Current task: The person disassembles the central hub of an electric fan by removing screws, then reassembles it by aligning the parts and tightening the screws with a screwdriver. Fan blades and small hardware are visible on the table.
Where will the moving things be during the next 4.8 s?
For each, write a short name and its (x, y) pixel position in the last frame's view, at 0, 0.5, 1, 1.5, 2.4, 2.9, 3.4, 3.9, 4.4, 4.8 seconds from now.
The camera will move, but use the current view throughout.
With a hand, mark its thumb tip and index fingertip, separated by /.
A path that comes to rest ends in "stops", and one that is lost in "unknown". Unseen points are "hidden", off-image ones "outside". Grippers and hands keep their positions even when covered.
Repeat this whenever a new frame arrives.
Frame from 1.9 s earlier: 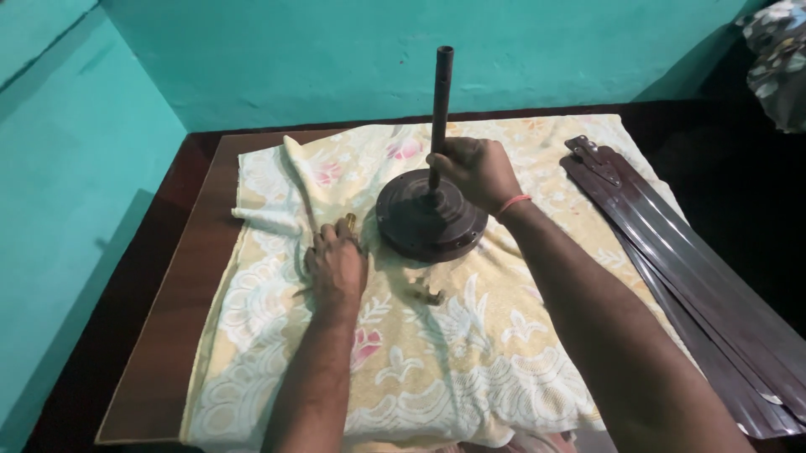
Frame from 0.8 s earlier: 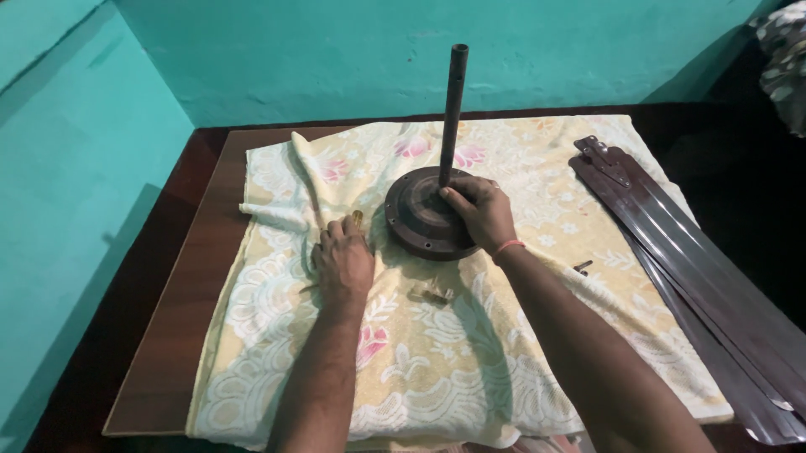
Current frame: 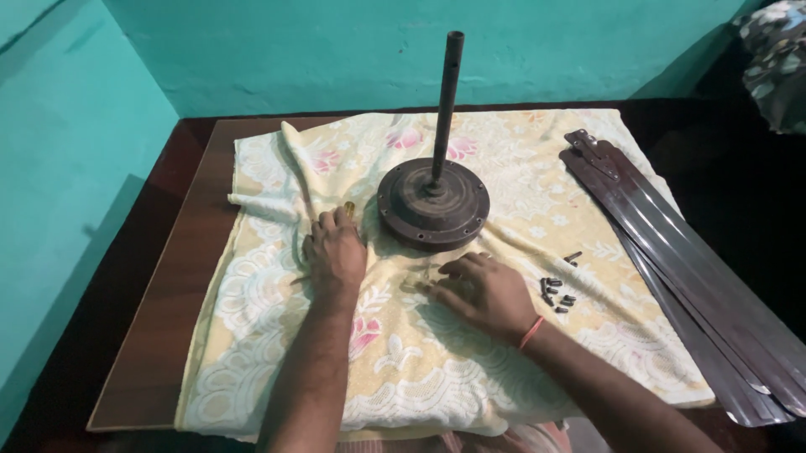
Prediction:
small beige plastic ring clamp: (416, 287) (429, 260) (428, 188) (428, 184) (427, 183) (428, 183) (429, 182) (427, 184) (423, 181) (421, 181)
left hand: (352, 226)/(341, 213) (352, 229)/(340, 212) (349, 225)/(340, 213) (351, 226)/(340, 212) (351, 224)/(338, 210) (350, 226)/(338, 209) (353, 224)/(338, 210) (352, 225)/(338, 208) (352, 225)/(340, 213) (353, 208)/(342, 198)
right hand: (438, 292)/(447, 274) (441, 279)/(441, 266) (444, 196)/(445, 178) (439, 192)/(443, 172) (440, 190)/(443, 171) (442, 190)/(442, 171) (442, 189)/(445, 176) (440, 189)/(439, 167) (436, 191)/(442, 178) (434, 188)/(438, 176)

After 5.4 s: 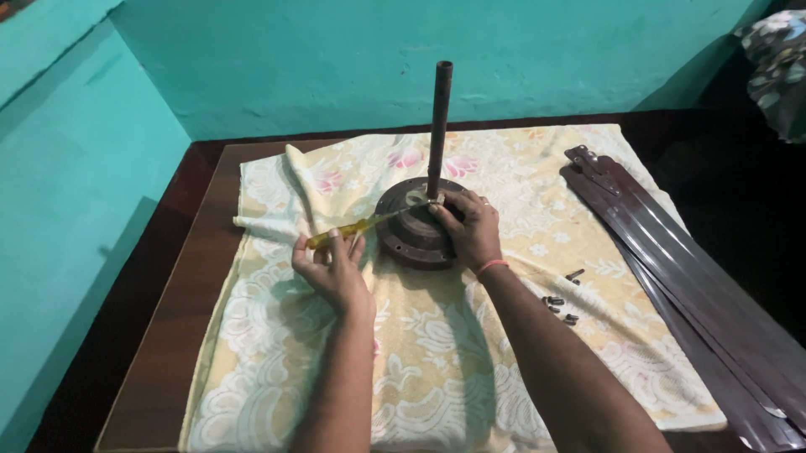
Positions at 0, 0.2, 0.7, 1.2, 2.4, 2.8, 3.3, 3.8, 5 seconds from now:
yellow-handled screwdriver: (356, 228) (353, 238) (374, 246) (383, 249) (384, 251) (396, 254) (410, 258) stops
left hand: (334, 234)/(306, 236) (331, 248)/(313, 253) (352, 261)/(341, 261) (366, 271)/(359, 263) (368, 272)/(360, 266) (388, 276)/(377, 266) (409, 282)/(396, 268) (409, 282)/(394, 268) (413, 286)/(404, 269)

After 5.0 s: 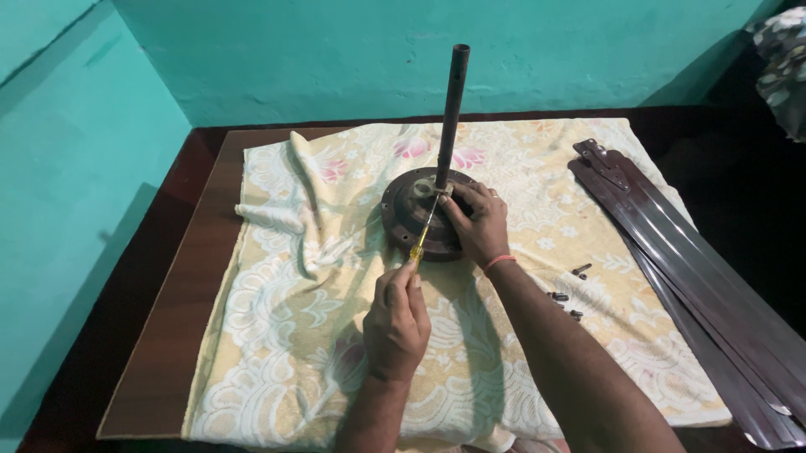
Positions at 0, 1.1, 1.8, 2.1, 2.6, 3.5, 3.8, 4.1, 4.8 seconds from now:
left hand: (418, 279)/(409, 261) (417, 279)/(410, 262) (414, 275)/(406, 259) (420, 273)/(413, 261) (417, 266)/(408, 250) stops

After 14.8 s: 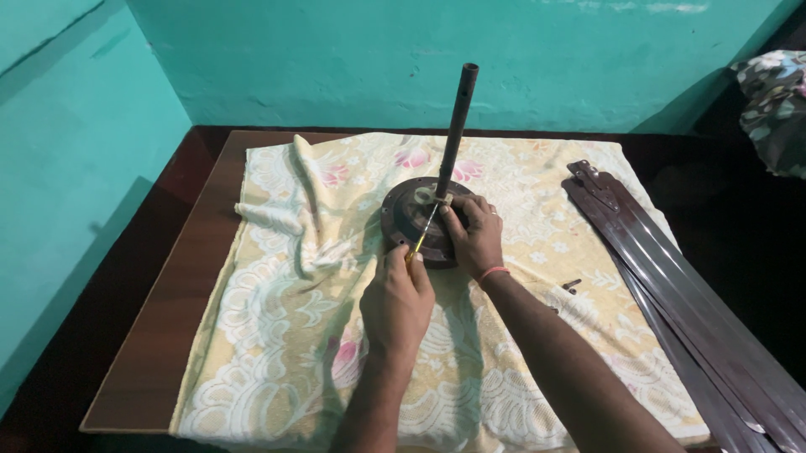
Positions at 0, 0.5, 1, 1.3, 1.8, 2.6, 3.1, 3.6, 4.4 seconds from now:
yellow-handled screwdriver: (416, 250) (417, 250) (416, 251) (415, 248) (416, 248) (417, 244) (417, 244) (419, 246) (427, 236)
left hand: (416, 257)/(408, 247) (414, 259)/(411, 244) (415, 255)/(409, 250) (415, 255)/(410, 249) (415, 255)/(411, 248) (417, 249)/(415, 248) (421, 250)/(413, 241) (418, 253)/(417, 238) (423, 261)/(424, 238)

